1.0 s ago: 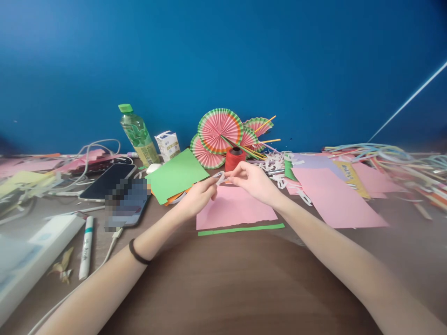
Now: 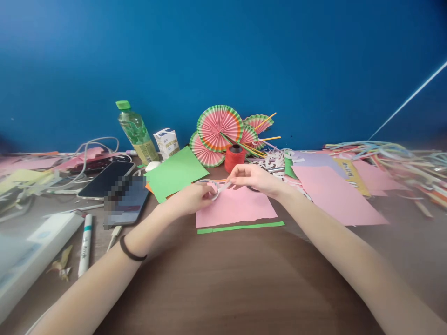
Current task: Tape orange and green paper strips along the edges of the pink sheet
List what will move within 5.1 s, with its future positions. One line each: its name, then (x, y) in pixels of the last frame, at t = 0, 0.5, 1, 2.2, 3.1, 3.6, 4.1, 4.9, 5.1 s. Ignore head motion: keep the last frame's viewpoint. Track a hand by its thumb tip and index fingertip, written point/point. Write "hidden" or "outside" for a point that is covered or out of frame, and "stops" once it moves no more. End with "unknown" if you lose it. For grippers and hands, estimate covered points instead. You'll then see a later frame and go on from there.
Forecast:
short green paper strip: (205, 231) hidden hidden hidden (218, 198) (222, 189) (219, 187) (224, 199) (224, 198)
left hand: (213, 199)/(213, 200) (206, 233)/(208, 229) (204, 230)/(211, 233) (204, 233)/(208, 231) (221, 192)/(222, 190) (224, 193)/(222, 184) (225, 193)/(221, 182) (230, 195)/(228, 194) (228, 194)/(228, 195)
right hand: (230, 181)/(233, 181) (232, 181)/(235, 180) (233, 182)/(235, 181) (234, 183)/(235, 182) (231, 191)/(233, 182) (224, 190)/(231, 176) (228, 183)/(234, 177) (225, 197)/(229, 188) (225, 197)/(228, 187)

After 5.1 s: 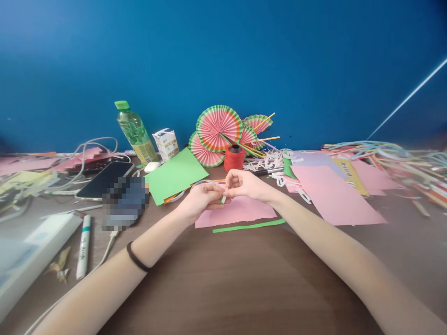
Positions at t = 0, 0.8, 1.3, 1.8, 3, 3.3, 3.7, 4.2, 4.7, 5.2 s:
short green paper strip: (223, 198) (223, 199) (223, 199) (224, 199) (225, 197) (225, 197) (226, 197) (219, 189) (216, 194) (218, 195)
left hand: (227, 194)/(227, 195) (226, 194)/(227, 195) (224, 191)/(225, 191) (228, 197)/(228, 193) (229, 203)/(226, 188) (229, 205)/(227, 187) (228, 206)/(230, 179) (224, 197)/(226, 186) (219, 199)/(217, 196) (223, 196)/(218, 196)
right hand: (224, 197)/(228, 188) (223, 198)/(226, 189) (223, 197)/(227, 189) (225, 197)/(227, 188) (226, 188)/(228, 189) (227, 189)/(228, 190) (227, 190)/(228, 191) (224, 188)/(227, 191) (236, 220)/(237, 217) (243, 230)/(238, 233)

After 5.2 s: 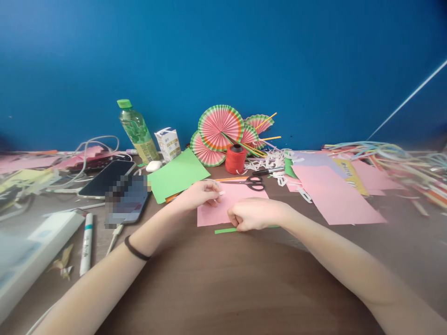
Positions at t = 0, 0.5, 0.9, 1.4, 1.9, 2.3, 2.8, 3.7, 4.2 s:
long green paper strip: (249, 227) (256, 207) (257, 182) (249, 194) (251, 199) (251, 217) (246, 218) (252, 201) (251, 198)
left hand: (225, 195)/(220, 195) (225, 198)/(223, 196) (222, 200)/(223, 197) (225, 191)/(221, 193) (229, 194)/(225, 196) (226, 195)/(223, 196) (227, 198)/(222, 198) (224, 200)/(226, 200) (226, 201)/(227, 201)
right hand: (245, 228)/(239, 231) (247, 211)/(241, 212) (253, 167)/(251, 167) (241, 193)/(239, 192) (242, 204)/(237, 205) (240, 227)/(237, 216) (236, 232)/(231, 231) (231, 198)/(227, 198) (227, 197)/(229, 194)

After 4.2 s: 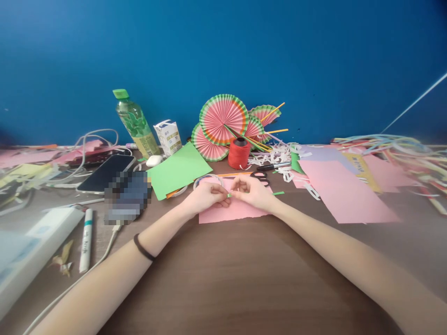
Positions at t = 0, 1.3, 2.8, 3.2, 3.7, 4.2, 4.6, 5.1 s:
white tape roll: (207, 185) (207, 185) (207, 185) (207, 185) (207, 185) (209, 186) (212, 184) (221, 176)
long green paper strip: (256, 195) (257, 195) (255, 193) (251, 195) (247, 204) (246, 214) stops
short green paper strip: (225, 195) (225, 196) (224, 196) (219, 195) (212, 207) (213, 216) (209, 219) (209, 219)
left hand: (229, 197)/(230, 198) (228, 198)/(231, 198) (229, 197)/(227, 199) (227, 192)/(224, 197) (217, 204)/(221, 206) (212, 189)/(209, 195) (214, 193)/(211, 195) (228, 189)/(228, 177)
right hand: (230, 193)/(233, 190) (229, 194)/(231, 191) (231, 194)/(233, 200) (231, 193)/(226, 196) (236, 208)/(239, 209) (240, 211)/(249, 213) (235, 198)/(237, 199) (237, 186)/(224, 172)

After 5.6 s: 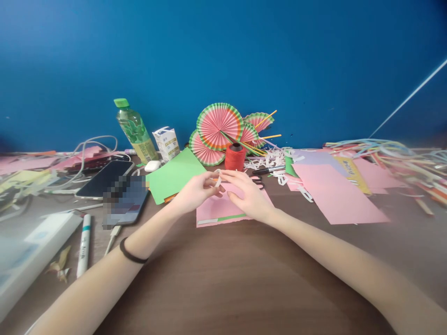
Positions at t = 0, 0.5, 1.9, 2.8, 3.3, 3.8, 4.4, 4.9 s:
white tape roll: (217, 180) (220, 181) (214, 178) (209, 190) stops
left hand: (222, 188)/(225, 180) (219, 188)/(222, 193) (209, 182)/(210, 190) (225, 219)/(220, 217) (224, 218)/(221, 218) (223, 218)/(221, 219) (232, 214)/(223, 216) (232, 215)/(222, 216)
right hand: (232, 192)/(217, 176) (230, 186)/(229, 184) (233, 183)/(236, 185) (239, 215)/(243, 216) stops

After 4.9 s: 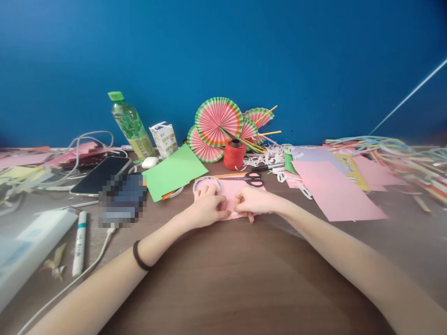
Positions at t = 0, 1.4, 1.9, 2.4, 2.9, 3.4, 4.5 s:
long green paper strip: (237, 213) (237, 212) (236, 211) (237, 212) (237, 211) (237, 211) (228, 217)
short green paper strip: hidden (203, 226) (203, 226) (203, 227) (204, 227) (204, 227) (190, 234)
left hand: (230, 213)/(220, 213) (231, 212)/(221, 213) (229, 213)/(222, 213) (229, 213)/(222, 213) (229, 213)/(222, 214) (229, 214)/(221, 213) (217, 188)/(222, 187)
right hand: (240, 212)/(241, 212) (240, 208)/(243, 210) (243, 210)/(249, 213) (244, 210)/(249, 213) (243, 208)/(250, 214) (237, 209)/(248, 208) (235, 186)/(232, 190)

